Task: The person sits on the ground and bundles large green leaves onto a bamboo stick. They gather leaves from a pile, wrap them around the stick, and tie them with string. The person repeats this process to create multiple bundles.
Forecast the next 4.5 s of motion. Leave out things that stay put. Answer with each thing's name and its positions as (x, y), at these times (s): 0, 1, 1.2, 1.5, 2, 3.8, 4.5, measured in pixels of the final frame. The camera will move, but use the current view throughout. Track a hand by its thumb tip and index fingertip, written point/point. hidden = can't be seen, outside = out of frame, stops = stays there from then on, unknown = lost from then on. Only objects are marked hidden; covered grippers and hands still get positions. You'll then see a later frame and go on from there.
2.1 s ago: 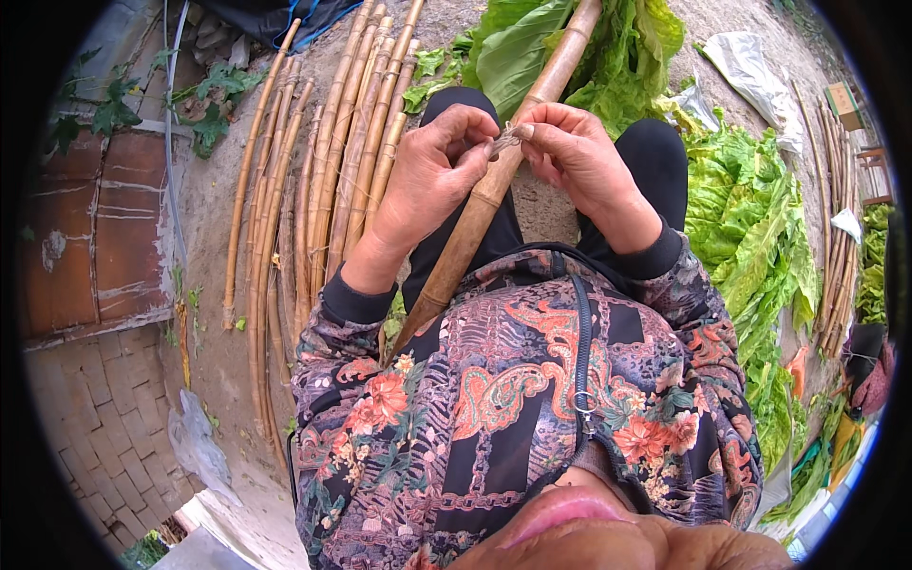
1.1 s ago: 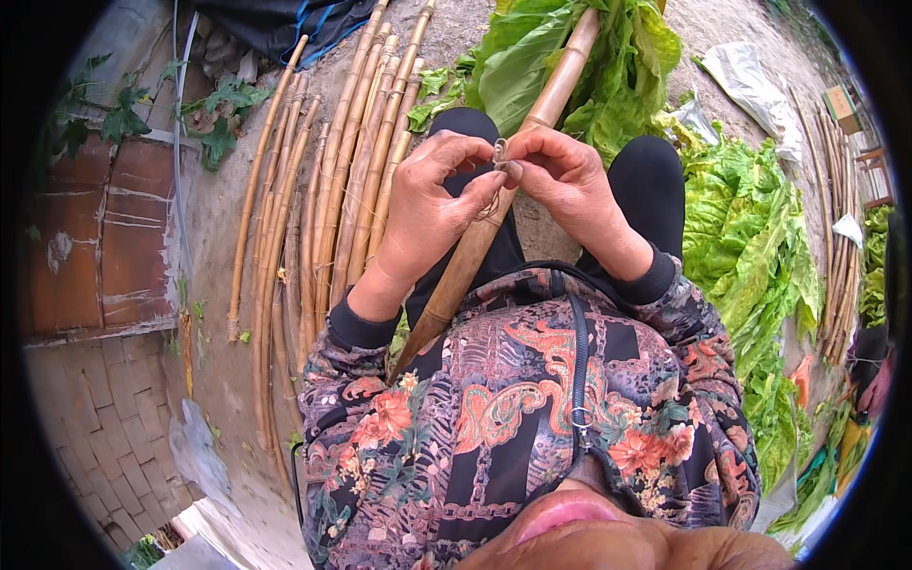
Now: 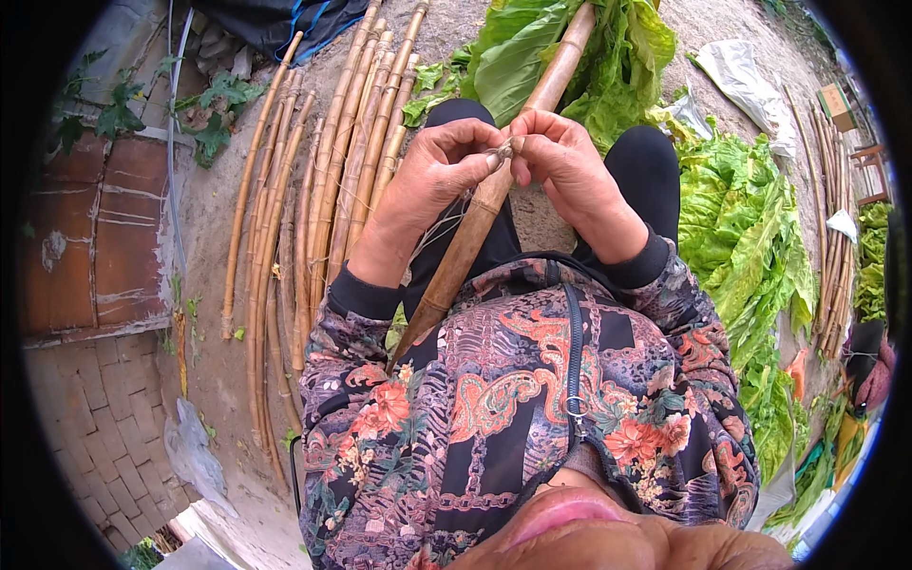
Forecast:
left hand: (498, 160)/(505, 143) (489, 159)/(496, 143) (486, 157)/(487, 139) (491, 158)/(496, 137) (472, 177)/(478, 149) (480, 145)/(487, 139) (484, 167)/(484, 152)
right hand: (516, 136)/(515, 140) (516, 151)/(516, 153) (519, 143)/(519, 147) (523, 140)/(521, 141) (530, 132)/(529, 132) (505, 147)/(498, 148) (515, 129)/(508, 133)

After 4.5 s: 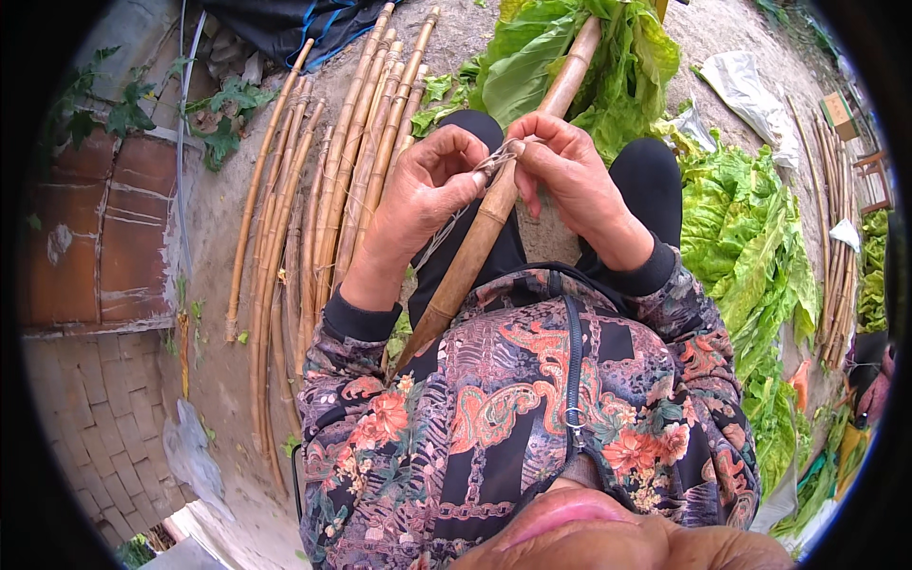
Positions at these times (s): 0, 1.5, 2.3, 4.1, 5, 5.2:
thin beige string: (499, 157) (372, 221) (333, 272) (434, 124) hidden hidden
left hand: (486, 180)/(486, 166) (350, 233)/(352, 220) (313, 271)/(313, 258) (267, 329)/(252, 317) (390, 91)/(382, 78) (481, 35)/(476, 27)
right hand: (517, 143)/(510, 146) (402, 239)/(404, 225) (355, 275)/(345, 259) (439, 146)/(433, 164) (733, 160)/(732, 162) (778, 196)/(785, 202)

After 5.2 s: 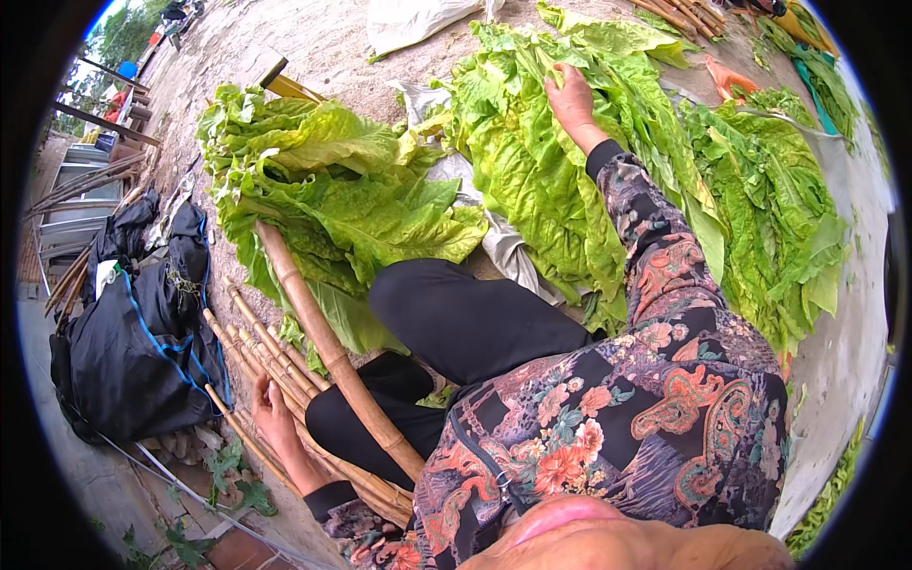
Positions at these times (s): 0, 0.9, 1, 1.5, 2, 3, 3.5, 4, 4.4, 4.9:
bunch of long green leaves: hidden hidden hidden hidden (669, 129) (570, 127) (431, 275) (350, 283) (319, 293) hidden
bunch of pale green leaves: (641, 128) (649, 117) (623, 129) (593, 179) (456, 208) (456, 208) (456, 208) (456, 208) (456, 208) (572, 182)
left hand: (272, 383)/(264, 374) (299, 281)/(298, 281) (299, 278)/(301, 278) (288, 298)/(292, 301) (287, 306)/(284, 299) (262, 301)/(245, 296) (278, 277)/(288, 272) (263, 308)/(268, 301) (264, 257)/(265, 255) (308, 252)/(307, 246)
right hand: (541, 83)/(552, 71) (646, 123)/(648, 116) (626, 154)/(634, 138) (574, 131)/(583, 115) (658, 90)/(655, 78) (586, 90)/(586, 46) (386, 275)/(379, 267) (302, 286)/(295, 282) (271, 241)/(267, 240) (531, 166)/(533, 141)

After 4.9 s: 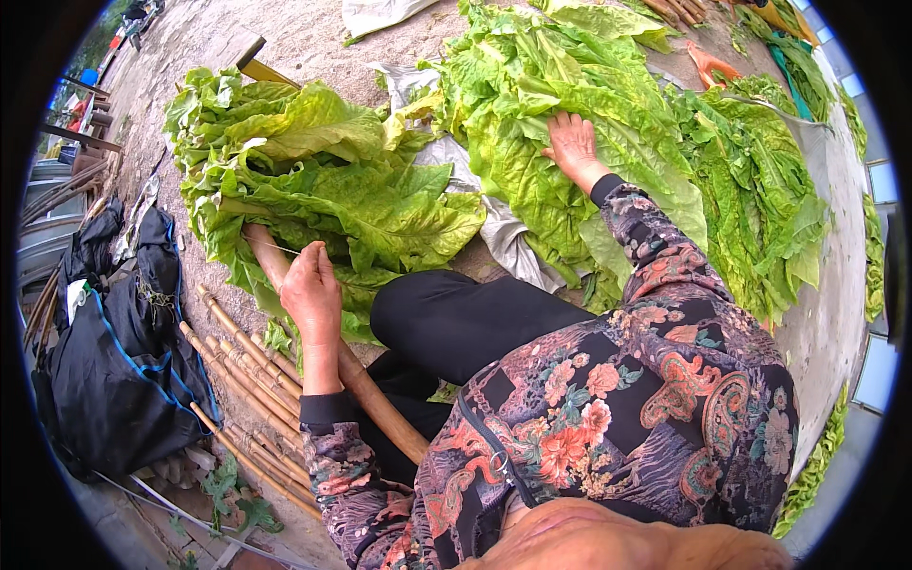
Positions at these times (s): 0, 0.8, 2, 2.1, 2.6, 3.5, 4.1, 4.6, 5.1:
bunch of pale green leaves: (606, 171) (622, 128) (359, 194) (353, 174) (376, 186) stops
bunch of yellow-green leaves: hidden hidden (592, 116) (592, 116) (592, 116) (610, 88) (493, 208) (405, 255) (385, 268)
left hand: (320, 251)/(318, 243) (323, 243)/(320, 239) (208, 260)/(209, 256) (240, 265)/(243, 259) (290, 302)/(288, 286) (317, 278)/(308, 260) (320, 326)/(318, 319) (263, 303)/(261, 298) (291, 272)/(289, 263)
right hand: (548, 150)/(552, 125) (580, 104)/(588, 93) (282, 250)/(262, 251) (278, 232)/(264, 224) (400, 109)/(402, 107) (562, 59)/(565, 52) (386, 269)/(381, 257) (309, 299)/(301, 299) (325, 256)/(317, 244)

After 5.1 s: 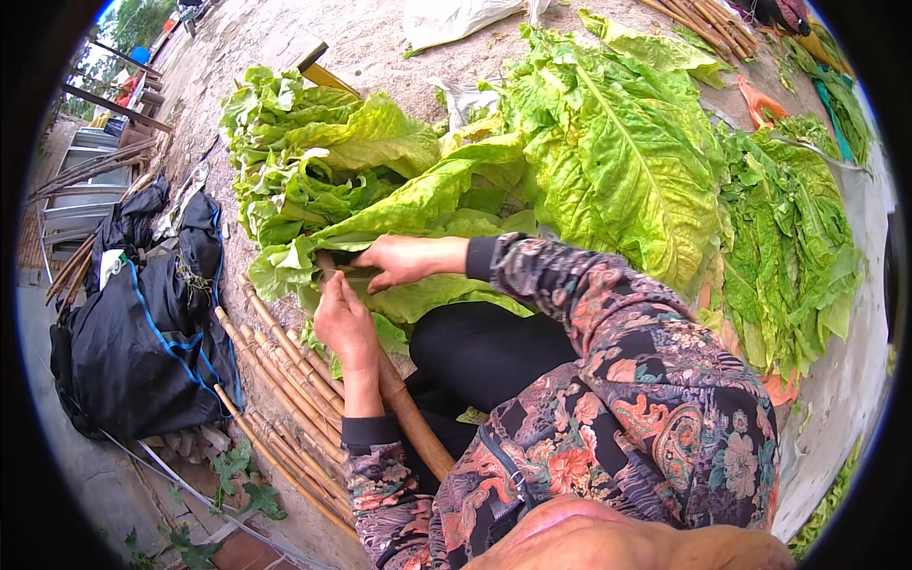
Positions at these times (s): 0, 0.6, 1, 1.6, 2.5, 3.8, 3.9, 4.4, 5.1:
bunch of yellow-green leaves: (428, 285) (444, 267) (444, 267) (444, 267) hidden hidden hidden hidden hidden
bunch of broad crinkled green leaves: (627, 164) (642, 156) (617, 158) (606, 186) (412, 405) (443, 328) (439, 329) (354, 387) (419, 224)
left hand: (340, 282)/(337, 273) (347, 276)/(341, 265) (352, 271)/(345, 261) (347, 281)/(343, 273) (333, 308)/(347, 292) (342, 425)/(353, 422) (331, 428)/(343, 425) (285, 315)/(288, 313) (301, 273)/(307, 267)
right hand: (372, 268)/(365, 256) (623, 77)/(641, 79) (608, 84)/(616, 80) (590, 109)/(586, 99) (390, 307)/(369, 274) (429, 326)/(410, 312) (440, 321)/(417, 306) (357, 312)/(332, 298) (359, 234)/(362, 221)

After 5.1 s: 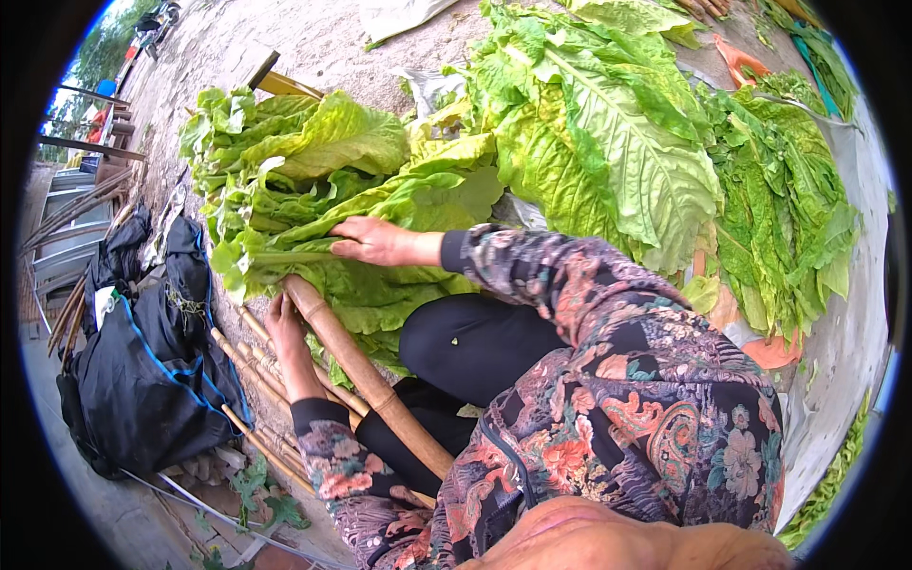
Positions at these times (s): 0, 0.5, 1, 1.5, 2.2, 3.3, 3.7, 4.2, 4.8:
thin beige string: hidden hidden hidden hidden hidden (320, 375) (343, 365) (337, 331) (330, 284)
bunch of broad crinkled green leaves: (378, 249) (447, 195) (447, 195) (447, 195) hidden hidden hidden hidden hidden
large pale green leaf: (634, 150) (665, 133) (461, 270) (497, 248) (465, 386) (482, 342) (429, 338) (413, 340) (437, 298)
large yellow-green leaf: (549, 157) (549, 157) (549, 157) (619, 134) (545, 270) (486, 316) (431, 324) (412, 331) (436, 284)
left hand: (285, 294)/(290, 286) (321, 293)/(327, 293) (335, 281)/(326, 269) (337, 264)/(316, 253) (334, 302)/(322, 281) (328, 398)/(337, 392) (357, 393)/(363, 390) (288, 338)/(284, 335) (356, 305)/(347, 285)
right hand: (332, 252)/(336, 235) (567, 91)/(564, 81) (410, 217)/(409, 205) (536, 104)/(550, 81) (471, 286)/(438, 267) (436, 311)/(417, 309) (369, 327)/(358, 326) (354, 335)/(345, 328) (413, 186)/(415, 178)

